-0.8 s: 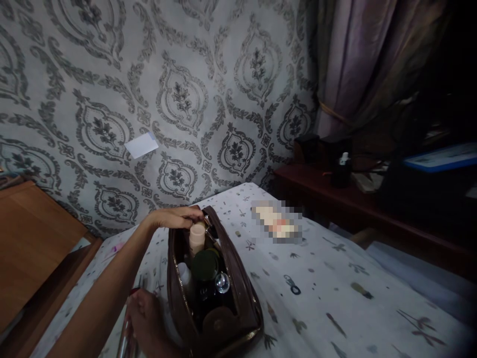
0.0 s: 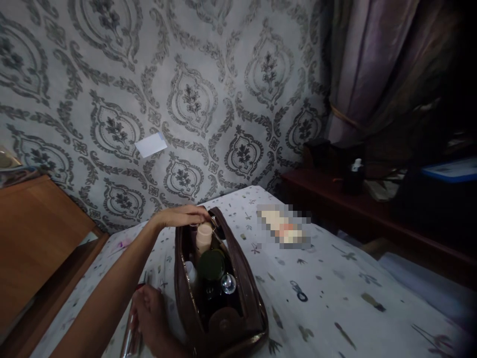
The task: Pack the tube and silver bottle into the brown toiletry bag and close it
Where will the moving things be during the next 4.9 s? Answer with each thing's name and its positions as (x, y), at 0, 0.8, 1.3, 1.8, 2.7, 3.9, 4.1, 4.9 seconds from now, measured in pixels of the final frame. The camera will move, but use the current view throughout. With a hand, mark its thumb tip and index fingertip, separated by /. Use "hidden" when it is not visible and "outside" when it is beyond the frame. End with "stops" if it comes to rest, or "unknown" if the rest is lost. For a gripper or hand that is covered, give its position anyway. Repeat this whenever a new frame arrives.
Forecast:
pink and white tube: (124, 244) (124, 244) (124, 244) (124, 244) (124, 244) (154, 291) (158, 292) (159, 290)
left hand: (206, 222)/(210, 224) (125, 273)/(115, 284) (123, 287)/(114, 301) (123, 288)/(116, 302) (119, 255)/(124, 239) (105, 306)/(119, 283) (102, 310)/(119, 287) (102, 308)/(116, 290)
right hand: (132, 287)/(133, 303) (132, 288)/(132, 299) (127, 292)/(130, 299) (130, 290)/(132, 298) (130, 289)/(132, 297) (120, 315)/(130, 308) (121, 330)/(133, 311) (143, 303)/(126, 322)

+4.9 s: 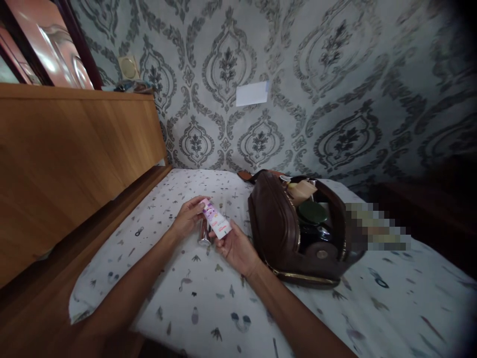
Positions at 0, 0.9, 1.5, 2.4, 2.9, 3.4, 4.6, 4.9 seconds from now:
pink and white tube: (216, 220) (215, 220) (212, 215) (217, 221) (216, 221) (213, 218) (228, 193) (252, 162)
left hand: (206, 203)/(209, 199) (205, 202)/(206, 201) (204, 203)/(206, 198) (206, 204)/(208, 200) (205, 204)/(207, 200) (207, 204)/(209, 199) (233, 182)/(227, 178) (266, 148)/(251, 146)
right hand: (226, 217)/(214, 222) (223, 220)/(214, 223) (221, 224)/(219, 219) (227, 219)/(221, 221) (226, 219)/(221, 220) (219, 227)/(218, 221) (236, 221)/(225, 224) (229, 220)/(223, 228)

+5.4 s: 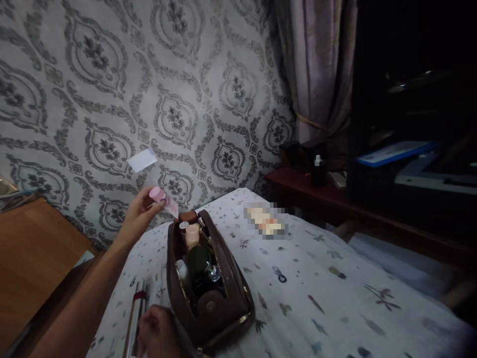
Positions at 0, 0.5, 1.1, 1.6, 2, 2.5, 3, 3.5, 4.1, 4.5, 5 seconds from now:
pink and white tube: (165, 201) (183, 213) (183, 219) (182, 218) (184, 214) (181, 218) (184, 222) (186, 226) (186, 226) (182, 228) hidden
left hand: (167, 201)/(162, 193) (185, 216)/(188, 207) (183, 223)/(186, 217) (183, 223)/(184, 218) (184, 219)/(185, 215) (181, 224)/(181, 219) unknown

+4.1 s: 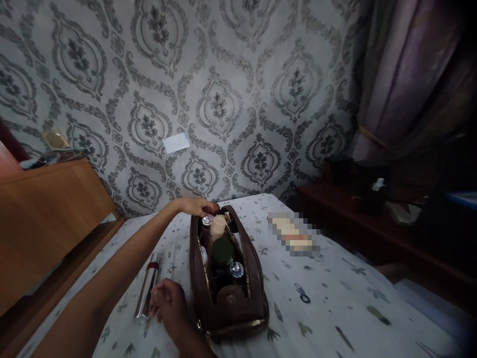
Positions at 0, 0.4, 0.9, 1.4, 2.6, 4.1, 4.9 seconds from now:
silver bottle with red band: (148, 288) (148, 288) (148, 288) (147, 289) (145, 280) (138, 292) (135, 296)
left hand: (210, 221)/(214, 219) (216, 209)/(218, 214) (185, 217)/(189, 214) (155, 266)/(149, 257) (132, 258)/(145, 260) (119, 259)/(133, 249) (122, 261)/(131, 255)
right hand: (150, 285)/(154, 293) (148, 286)/(153, 294) (147, 287)/(151, 295) (148, 287)/(152, 295) (144, 288)/(141, 299) (139, 296)/(144, 308) (134, 300)/(145, 309)

